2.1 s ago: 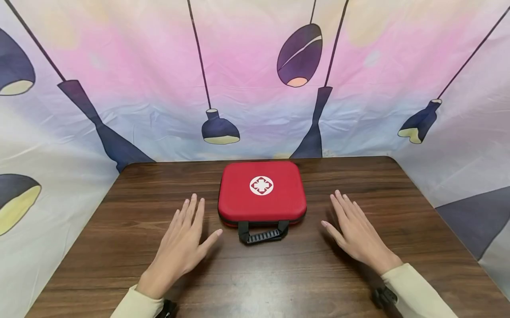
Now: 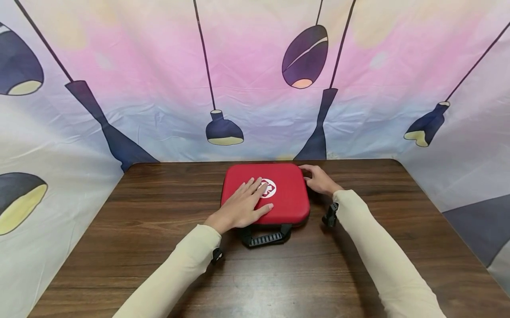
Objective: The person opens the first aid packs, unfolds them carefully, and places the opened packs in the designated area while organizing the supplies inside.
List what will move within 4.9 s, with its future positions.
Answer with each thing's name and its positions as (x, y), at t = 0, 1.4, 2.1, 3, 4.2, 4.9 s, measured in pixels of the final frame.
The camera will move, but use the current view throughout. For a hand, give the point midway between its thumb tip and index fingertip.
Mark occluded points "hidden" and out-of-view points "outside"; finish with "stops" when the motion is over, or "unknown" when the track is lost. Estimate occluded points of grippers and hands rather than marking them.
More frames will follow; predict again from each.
right hand: (294, 173) (298, 174) (301, 177) (303, 180) (309, 202) (312, 221)

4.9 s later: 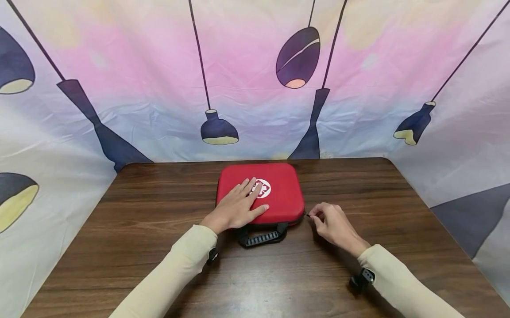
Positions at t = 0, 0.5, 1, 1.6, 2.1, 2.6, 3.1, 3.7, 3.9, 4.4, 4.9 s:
red first aid case: (261, 197) (260, 197) (260, 197) (259, 197) (256, 201) (253, 205) (255, 208) stops
right hand: (306, 218) (299, 229) (295, 230) (298, 226) (301, 216) (300, 201) (293, 191) (286, 182) (286, 182) (289, 186) (292, 193)

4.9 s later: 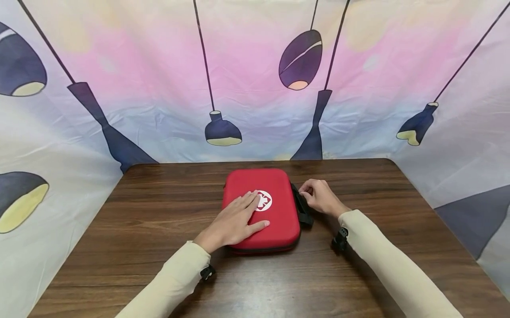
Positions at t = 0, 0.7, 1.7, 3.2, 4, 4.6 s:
right hand: (294, 193) (296, 196) (303, 223) (290, 246) (303, 221) (303, 198)

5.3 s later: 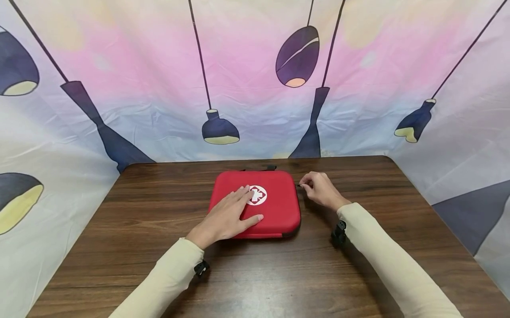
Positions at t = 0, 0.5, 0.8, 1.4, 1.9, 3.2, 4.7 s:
right hand: (296, 186) (294, 184) (296, 189) (301, 206) (303, 223) (300, 229) (294, 183)

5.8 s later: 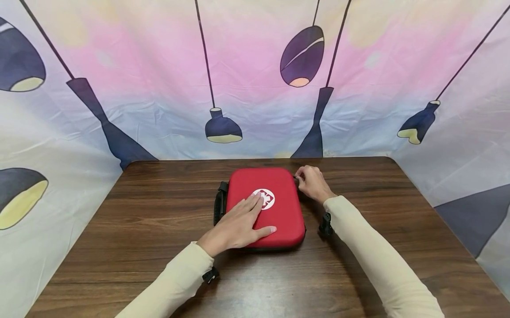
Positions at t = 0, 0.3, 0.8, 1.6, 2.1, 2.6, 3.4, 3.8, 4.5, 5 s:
right hand: (291, 177) (293, 181) (295, 183) (297, 182) (292, 189) (289, 197) (288, 200) (290, 200) (287, 198) (267, 187)

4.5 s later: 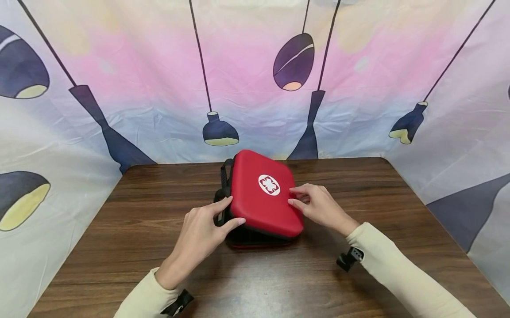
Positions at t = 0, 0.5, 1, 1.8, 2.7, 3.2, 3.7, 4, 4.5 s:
red first aid case: (263, 199) (264, 198) (268, 198) (274, 200) (279, 201) (270, 201) (277, 202) (279, 204) (280, 206)
left hand: (232, 209) (245, 200) (267, 194) (255, 193) (208, 225) (203, 224) stops
right hand: (282, 197) (262, 185) (266, 182) (286, 180) (322, 185) (324, 188) (346, 194) (350, 201) (350, 216)

